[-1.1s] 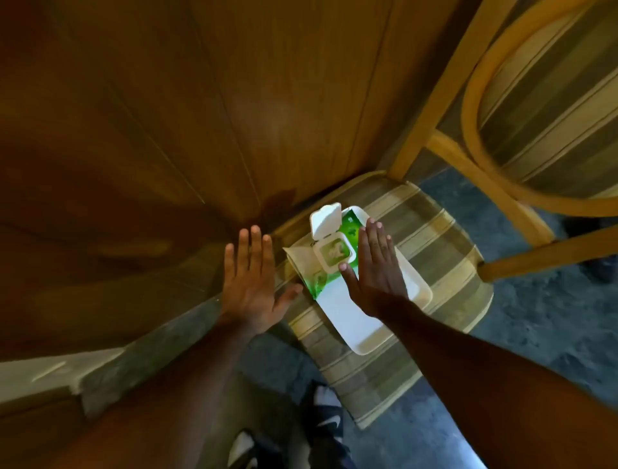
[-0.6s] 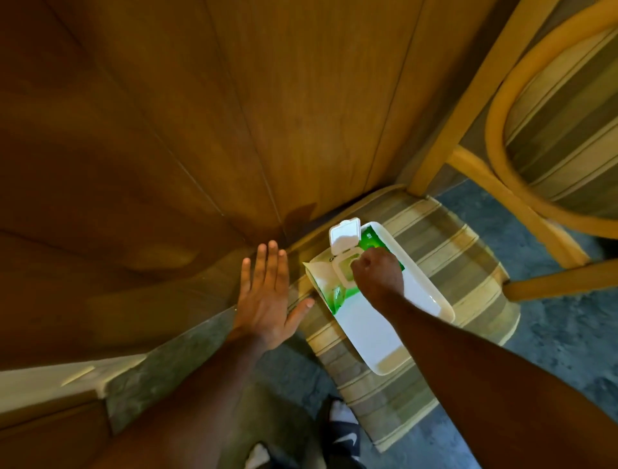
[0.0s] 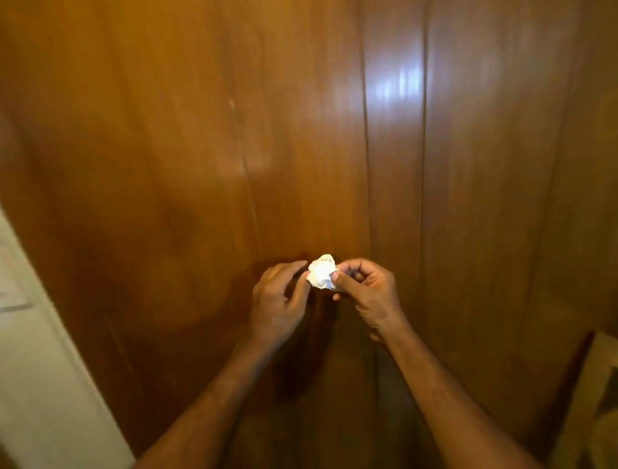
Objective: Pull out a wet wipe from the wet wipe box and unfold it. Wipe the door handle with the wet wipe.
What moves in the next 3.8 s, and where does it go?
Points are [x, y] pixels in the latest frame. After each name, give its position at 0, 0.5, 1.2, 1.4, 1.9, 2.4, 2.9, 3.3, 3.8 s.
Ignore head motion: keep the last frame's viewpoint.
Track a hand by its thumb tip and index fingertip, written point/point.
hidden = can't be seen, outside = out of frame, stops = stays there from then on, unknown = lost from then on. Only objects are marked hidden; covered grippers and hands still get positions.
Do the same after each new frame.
white wet wipe: [323, 272] [232, 227] [186, 274] [184, 284] [195, 301] [234, 343] [224, 324] [117, 360] outside
left hand: [302, 275]/[304, 263] [177, 222]/[185, 226] [162, 199]/[167, 197] [151, 202]/[165, 205] [141, 265]/[153, 275] [190, 311]/[181, 296] [196, 327]/[196, 336] outside/[1, 370] outside
right hand: [331, 276]/[332, 272] [287, 231]/[288, 225] [215, 262]/[217, 267] [189, 290]/[195, 291] [208, 299]/[200, 274] [220, 304]/[203, 271] [223, 301]/[222, 298] [157, 292]/[113, 314] outside

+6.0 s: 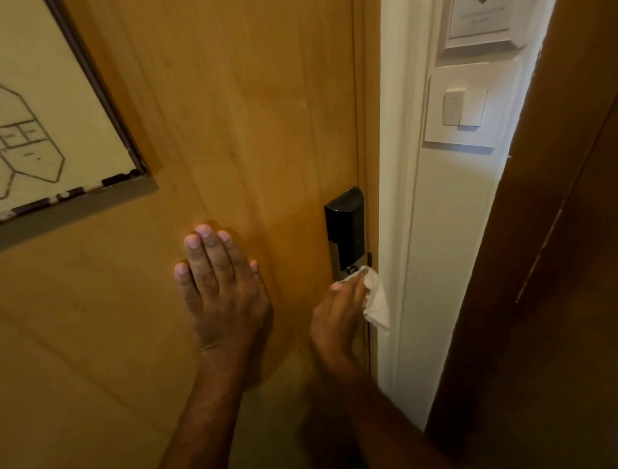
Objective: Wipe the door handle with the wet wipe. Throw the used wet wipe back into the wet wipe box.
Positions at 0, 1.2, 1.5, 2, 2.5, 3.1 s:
white wet wipe: [373, 297] [335, 301] [329, 310] [416, 314] outside outside
left hand: [245, 261]/[208, 232] [251, 258]/[220, 228] [252, 260]/[222, 232] [315, 285]/[295, 255] outside outside
right hand: [347, 277]/[362, 261] [352, 283]/[356, 282] [333, 311]/[335, 311] [443, 287]/[446, 286] outside outside

